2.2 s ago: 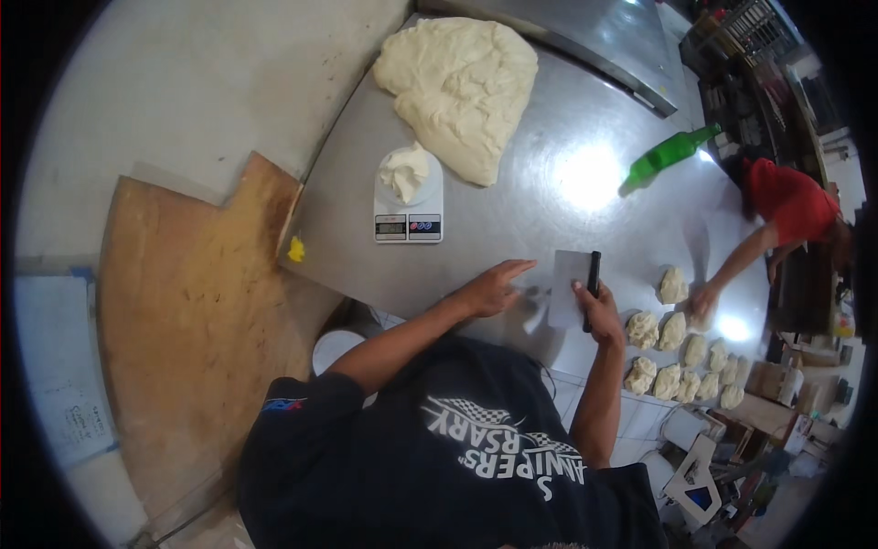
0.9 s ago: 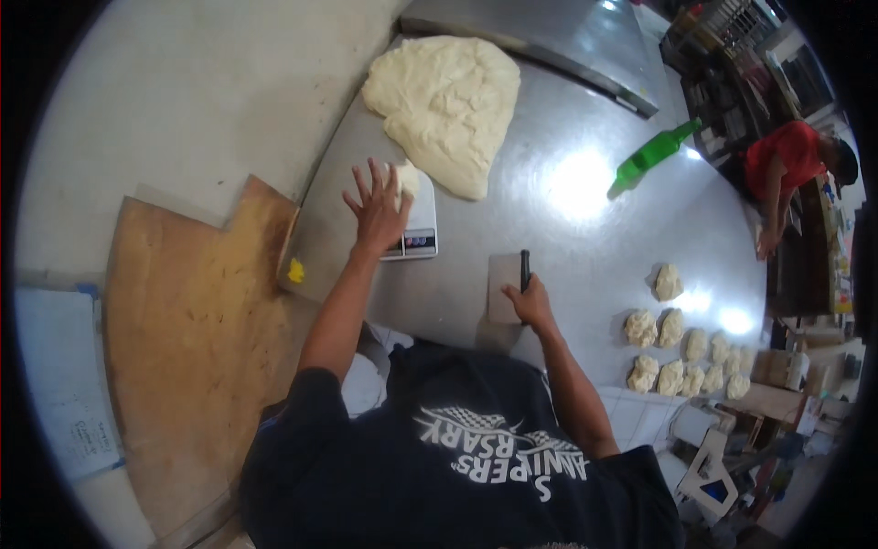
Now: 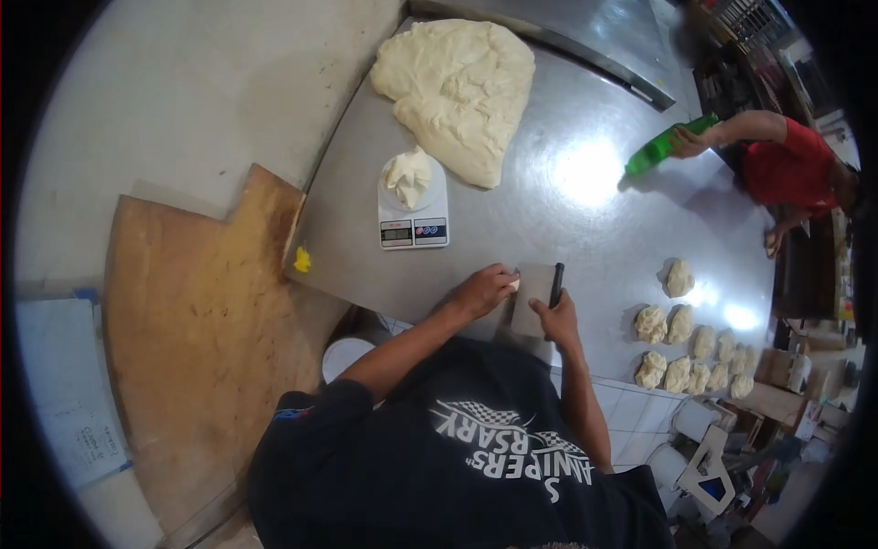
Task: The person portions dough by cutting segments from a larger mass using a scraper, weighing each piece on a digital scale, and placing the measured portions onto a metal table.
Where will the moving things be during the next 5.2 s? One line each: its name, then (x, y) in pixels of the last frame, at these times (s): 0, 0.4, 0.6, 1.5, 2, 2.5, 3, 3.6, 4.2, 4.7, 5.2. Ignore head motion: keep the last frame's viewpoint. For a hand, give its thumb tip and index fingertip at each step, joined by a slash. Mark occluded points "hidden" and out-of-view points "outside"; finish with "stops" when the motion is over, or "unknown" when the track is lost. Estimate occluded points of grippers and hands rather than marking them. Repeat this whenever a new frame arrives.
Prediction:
metal dough scraper with black handle: (539, 298) (520, 270) (457, 213) (435, 175) (545, 222) (539, 300) (528, 284) (556, 283) (536, 298) (534, 300) (525, 291)
small dough scrap: (513, 284) (530, 284) (541, 284) (495, 281) (539, 291) hidden hidden (519, 281) (514, 280) stops
left hand: (511, 292)/(517, 278) (395, 186)/(387, 168) (399, 185)/(397, 171) (471, 287)/(480, 273) (529, 298)/(537, 284) (517, 287)/(516, 280) (499, 266)/(496, 261) (488, 258)/(502, 244) (513, 279)/(513, 270) (464, 241)/(460, 201) (431, 190)/(420, 163)
right hand: (534, 301)/(546, 300) (515, 271)/(529, 267) (455, 219)/(477, 210) (431, 179)/(446, 174) (540, 219)/(546, 216) (535, 301)/(548, 297) (523, 289)/(544, 287) (550, 283)/(550, 280) (533, 296)/(547, 296) (529, 299)/(545, 300) (524, 294)/(537, 298)

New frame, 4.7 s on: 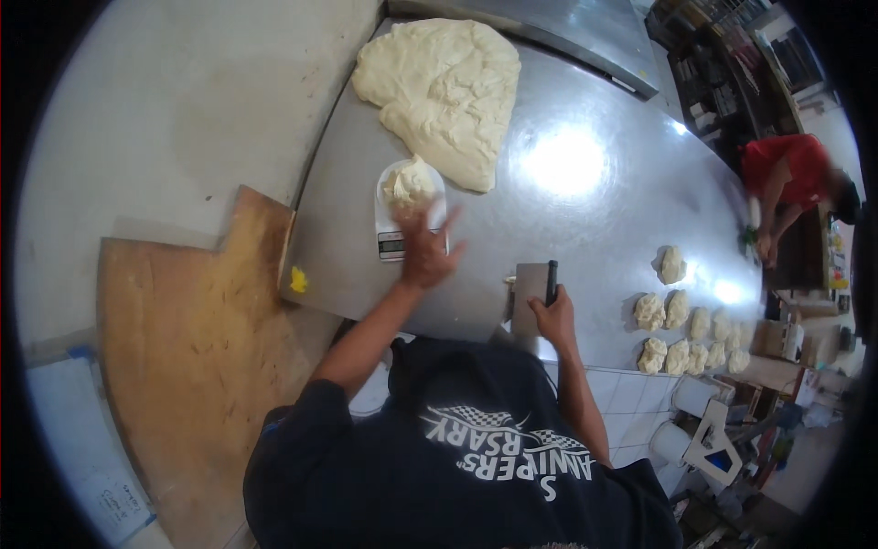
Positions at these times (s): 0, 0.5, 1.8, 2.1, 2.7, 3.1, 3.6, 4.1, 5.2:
metal dough scraper with black handle: (535, 298) (527, 291) (630, 355) (634, 368) (583, 302) (544, 283) (547, 281) (570, 265) (536, 65)
dough portion: (409, 185) (409, 182) (724, 283) (699, 284) stops
small dough scrap: (509, 281) (509, 281) (509, 281) (512, 284) (520, 289) (517, 284) (515, 284) (482, 267) (461, 255)
left hand: (463, 246)/(457, 207) (424, 196)/(410, 170) (748, 298)/(753, 295) (704, 320)/(715, 276) (517, 302)/(510, 265) (442, 231)/(405, 176) (513, 305)/(522, 265) (477, 276)/(484, 248) (498, 45)/(496, 35)
right hand: (531, 297)/(546, 296) (526, 294)/(538, 296) (632, 356)/(631, 357) (636, 366)/(634, 367) (583, 308)/(593, 307) (540, 284)/(551, 279) (542, 278)/(547, 273) (565, 260)/(566, 255) (531, 62)/(548, 68)

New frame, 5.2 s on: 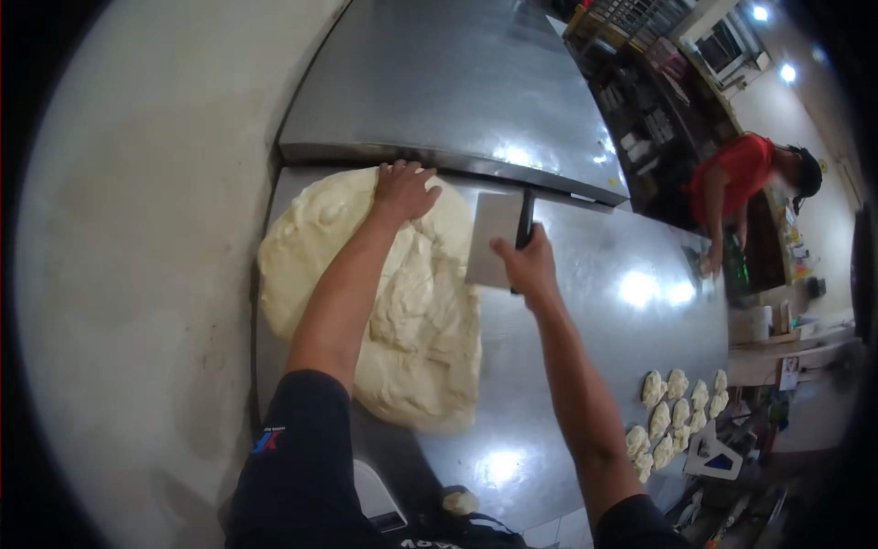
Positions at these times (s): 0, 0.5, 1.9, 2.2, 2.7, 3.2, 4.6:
metal dough scraper with black handle: (499, 240) (448, 187) (448, 222) (458, 220) (466, 271) (464, 262) (456, 360)
left hand: (436, 189)/(430, 170) (428, 229)/(425, 213) (426, 242)/(428, 218) (413, 264)/(414, 236) (437, 288)/(432, 252) (421, 310)/(417, 275) (413, 349)/(406, 315)
right hand: (495, 241)/(514, 236) (444, 189)/(466, 179) (431, 227)/(460, 224) (444, 229)/(475, 217) (463, 277)/(488, 267) (461, 262)/(483, 251) (448, 371)/(470, 359)

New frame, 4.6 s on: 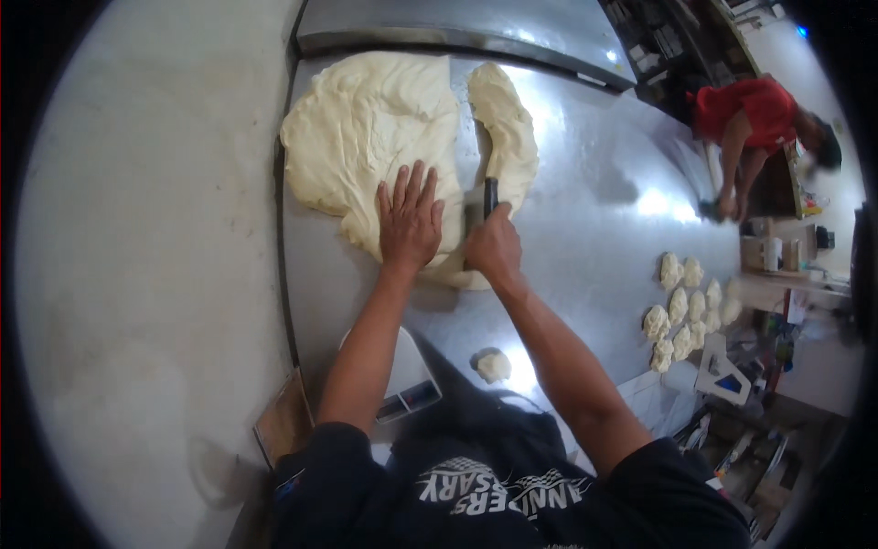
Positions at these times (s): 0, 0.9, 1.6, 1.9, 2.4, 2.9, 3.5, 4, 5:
metal dough scraper with black handle: (481, 217) (483, 258) (540, 239) (582, 239) (490, 50) (468, 72) (524, 231) (670, 241) (499, 363)
long dough strip: (510, 148) (510, 148) (510, 148) (502, 162) (504, 162) (505, 171) (557, 257) (579, 345) (587, 359)
left hand: (440, 203)/(432, 171) (433, 225)/(422, 194) (501, 363)/(492, 340) (509, 275)/(506, 238) (534, 263)/(502, 223) (534, 263)/(500, 224) (528, 292)/(519, 252) (505, 399)/(499, 367) (490, 396)/(490, 373)
right hand: (474, 229)/(495, 216) (478, 275)/(497, 259) (540, 240)/(541, 232) (586, 238)/(588, 226) (503, 57)/(500, 42) (478, 94)/(470, 77) (561, 241)/(539, 230) (670, 245)/(677, 238) (506, 378)/(517, 363)

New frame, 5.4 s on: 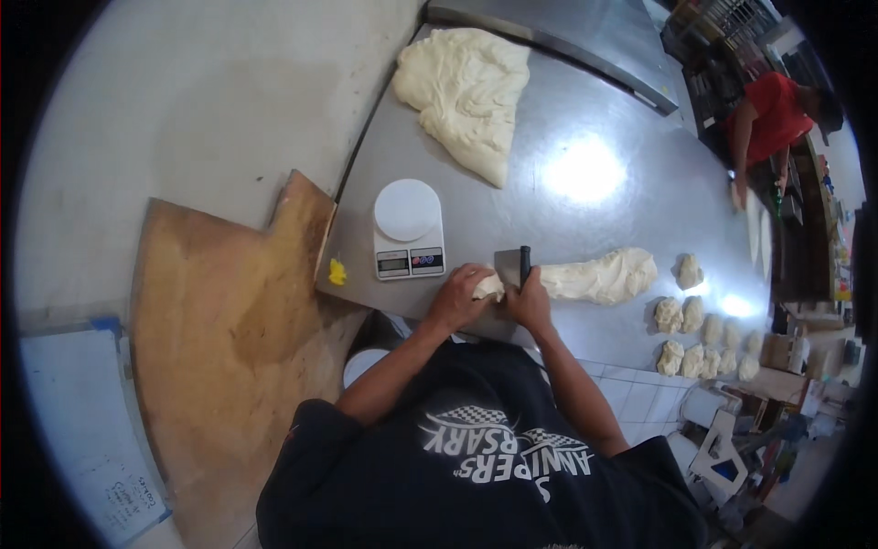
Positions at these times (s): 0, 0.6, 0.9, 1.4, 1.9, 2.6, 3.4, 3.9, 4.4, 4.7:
metal dough scraper with black handle: (513, 272) (514, 282) (537, 282) (526, 293) (532, 287) (539, 284) (495, 266) (544, 273) (520, 286) (513, 289)
dough portion: (486, 285) (412, 210) (412, 210) (412, 210) (414, 202) (490, 282) (471, 278) (405, 205) stops
left hand: (489, 299)/(491, 269) (433, 222)/(417, 185) (512, 306)/(508, 290) (499, 300)/(496, 291) (426, 211)/(401, 182) (483, 304)/(494, 268) (477, 291)/(481, 265) (428, 221)/(420, 180) (486, 283)/(493, 269) (487, 285)/(490, 275)
right hand: (510, 284)/(527, 273) (511, 281)/(520, 273) (536, 281)/(533, 275) (528, 299)/(540, 288) (530, 289)/(538, 279) (536, 284)/(547, 275) (494, 282)/(512, 271) (545, 268)/(536, 270) (518, 286)/(526, 279) (511, 288)/(523, 282)

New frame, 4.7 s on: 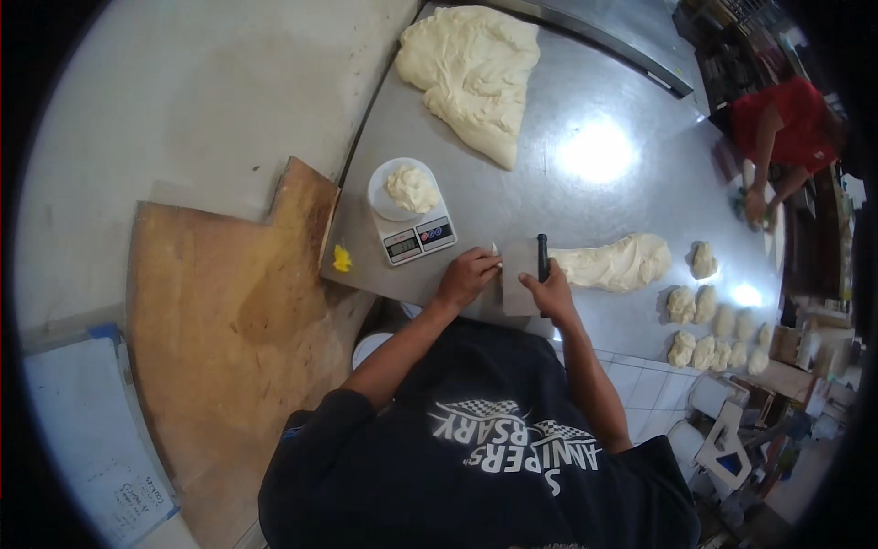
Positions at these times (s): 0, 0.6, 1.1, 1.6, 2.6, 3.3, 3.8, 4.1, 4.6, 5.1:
metal dough scraper with black handle: (524, 274) (496, 242) (437, 212) (433, 190) (540, 259) (563, 276) (623, 307) (645, 314) (656, 297) (576, 267)
dough portion: (412, 188) (412, 186) (408, 180) (406, 188) (406, 188) (374, 172) (540, 173) (705, 165) (679, 111) (679, 111)
left hand: (498, 271)/(501, 260) (420, 216)/(421, 196) (408, 209)/(406, 197) (451, 234)/(452, 224) (501, 271)/(502, 257) (372, 156)/(361, 152) (571, 181)/(582, 148) (755, 192)/(770, 174) (662, 199)/(660, 158) (534, 302)/(534, 250)
right hand: (522, 274)/(535, 267) (497, 247)/(515, 241) (437, 220)/(457, 208) (428, 208)/(451, 194) (536, 256)/(543, 250) (564, 274)/(574, 270) (627, 305)/(628, 304) (648, 313)/(649, 312) (660, 295)/(661, 293) (578, 277)/(589, 271)

